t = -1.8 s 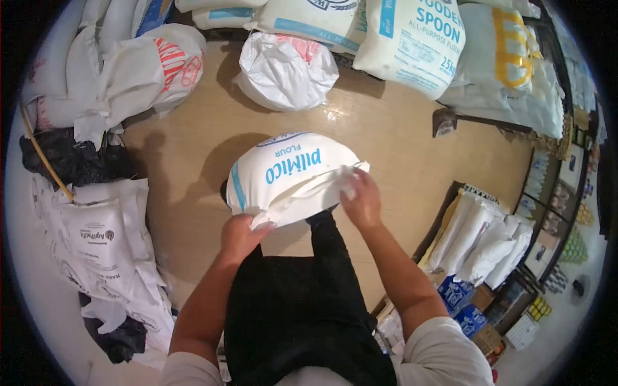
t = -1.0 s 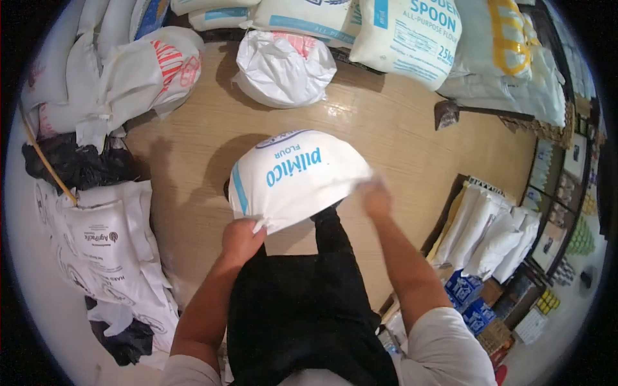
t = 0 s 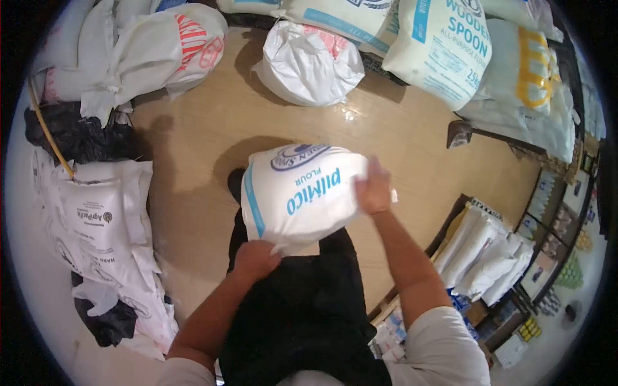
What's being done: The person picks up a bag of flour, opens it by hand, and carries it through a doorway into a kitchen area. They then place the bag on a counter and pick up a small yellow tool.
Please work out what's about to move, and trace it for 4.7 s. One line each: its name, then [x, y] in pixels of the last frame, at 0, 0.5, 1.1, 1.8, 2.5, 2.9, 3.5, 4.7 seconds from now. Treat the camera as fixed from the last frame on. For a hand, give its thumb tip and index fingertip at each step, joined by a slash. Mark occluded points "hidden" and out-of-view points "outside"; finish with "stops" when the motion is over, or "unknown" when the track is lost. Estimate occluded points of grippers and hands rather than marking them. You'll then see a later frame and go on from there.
white Pilmico flour sack: [309, 193] [296, 212] [295, 225] [298, 229] [297, 226] [300, 224] [294, 231] [306, 231]
left hand: [278, 253]/[270, 252] [279, 277]/[272, 275] [253, 273]/[254, 270] [256, 279]/[252, 276] [241, 267]/[254, 267] [257, 266]/[256, 261] [261, 255]/[271, 254] [255, 252]/[253, 250]
right hand: [358, 181]/[367, 165] [304, 198]/[311, 179] [367, 227]/[372, 222] [355, 239]/[357, 234] [365, 215]/[363, 223] [350, 246]/[356, 245] [347, 262]/[352, 254] [326, 271]/[329, 267]

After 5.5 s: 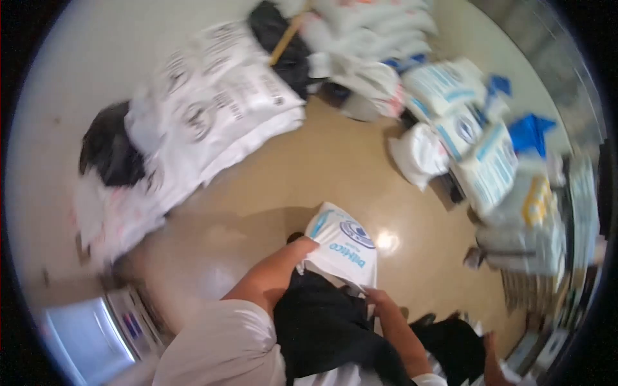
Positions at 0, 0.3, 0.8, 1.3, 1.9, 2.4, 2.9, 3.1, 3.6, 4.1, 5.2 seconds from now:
white Pilmico flour sack: [344, 246] [325, 270] [283, 316] [271, 343] outside outside outside outside outside outside outside
left hand: [318, 244]/[315, 247] [309, 287]/[309, 284] [277, 319]/[278, 318] [262, 348]/[265, 347] outside outside outside outside outside outside outside
right hand: [361, 286]/[359, 289] [364, 294]/[367, 298] [323, 349]/[323, 341] [301, 369]/[304, 370] outside outside outside outside outside outside outside

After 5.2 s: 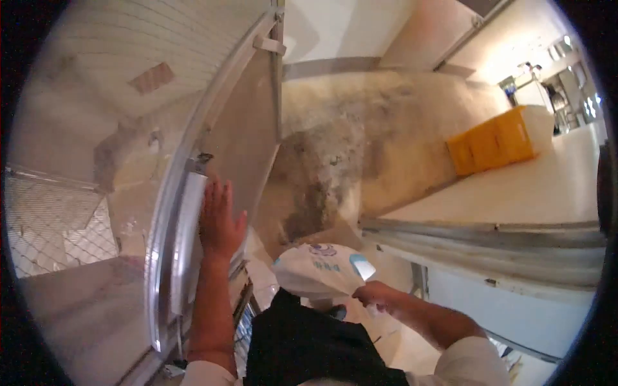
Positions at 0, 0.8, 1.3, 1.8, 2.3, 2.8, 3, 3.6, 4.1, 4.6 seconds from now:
white Pilmico flour sack: [321, 269] [312, 151] [317, 126] [369, 97] [436, 91] [464, 94] [477, 93] [496, 105] [485, 104] [483, 95]
aluminium screen door: [193, 154] [144, 158] [179, 95] [382, 91] hidden hidden hidden hidden hidden hidden
left hand: [239, 212]/[227, 182] [200, 176]/[169, 175] [194, 59]/[166, 81] [384, 58]/[364, 71] [495, 96]/[487, 97] [503, 85]/[498, 83] [495, 68]/[489, 65] [524, 101]/[520, 98] [507, 108]/[503, 107] [490, 92]/[489, 92]
right hand: [359, 297]/[356, 295] [348, 136]/[349, 139] [360, 117]/[360, 118] [394, 82]/[392, 83] [429, 67]/[427, 67] [460, 75]/[457, 76] [473, 82]/[470, 83] [493, 91]/[490, 94] [487, 96]/[485, 98] [494, 91]/[493, 92]

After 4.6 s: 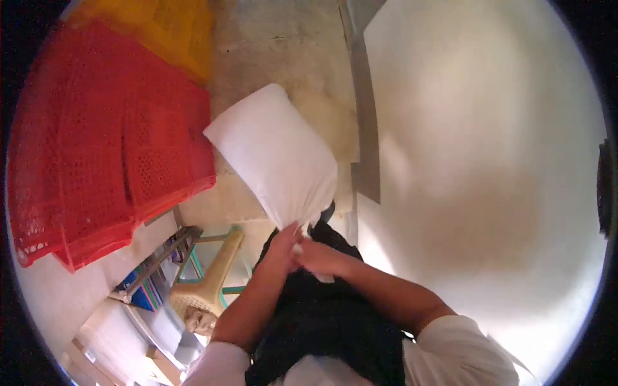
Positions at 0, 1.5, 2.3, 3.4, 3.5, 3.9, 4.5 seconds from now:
white Pilmico flour sack: [278, 154] [339, 339] [341, 363] [335, 379] [337, 381] outside [348, 382]
left hand: [294, 221]/[297, 225] [328, 324]/[326, 325] [357, 363]/[359, 363] [350, 379]/[345, 379] [349, 380]/[346, 380] outside [352, 379]/[350, 383]
right hand: [299, 252]/[300, 253] [333, 354]/[327, 350] [321, 361]/[320, 357] [320, 381]/[317, 378] [323, 383]/[320, 381] outside [340, 385]/[338, 382]

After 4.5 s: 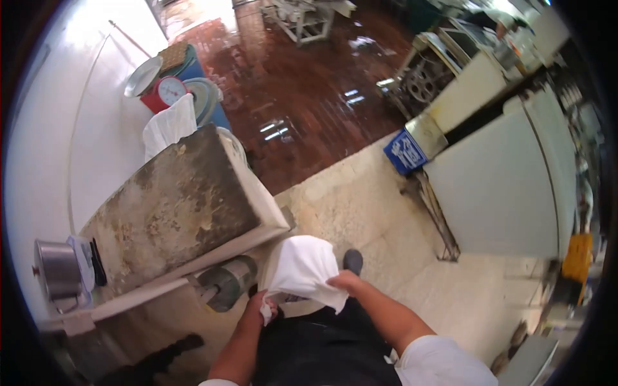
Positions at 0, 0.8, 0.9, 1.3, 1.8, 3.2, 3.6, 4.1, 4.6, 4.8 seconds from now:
white Pilmico flour sack: [303, 273] [304, 266] [303, 266] [310, 264] [307, 263] [296, 268] [291, 271] [296, 275] [287, 266] [287, 266]
left hand: [265, 286]/[266, 297] [252, 315]/[258, 319] [252, 315]/[258, 318] [274, 313]/[274, 315] [280, 305]/[280, 306] [241, 317]/[249, 313] [234, 319]/[243, 314] [233, 321]/[240, 316] [233, 308]/[243, 302] [254, 310]/[254, 305]
right hand: [327, 280]/[331, 277] [367, 259]/[373, 258] [364, 256]/[369, 259] [370, 243]/[375, 243] [291, 298]/[284, 294] [334, 285]/[337, 266] [329, 274]/[332, 275] [338, 265]/[333, 271] [349, 230]/[350, 223] [374, 234]/[377, 221]

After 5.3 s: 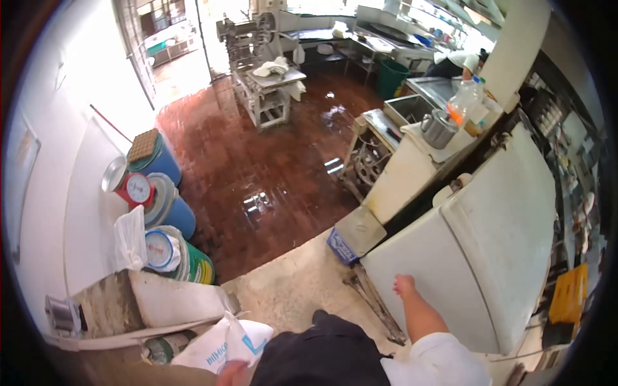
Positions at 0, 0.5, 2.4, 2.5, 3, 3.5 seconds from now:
left hand: [243, 357]/[246, 360] [236, 309]/[233, 313] [269, 145]/[269, 150] [277, 140]/[276, 142] [285, 134]/[284, 138] [280, 132]/[280, 133]
right hand: [391, 275]/[391, 279] [331, 241]/[334, 244] [476, 76]/[480, 76] [479, 80]/[481, 81] [478, 89]/[479, 87] [482, 70]/[484, 68]

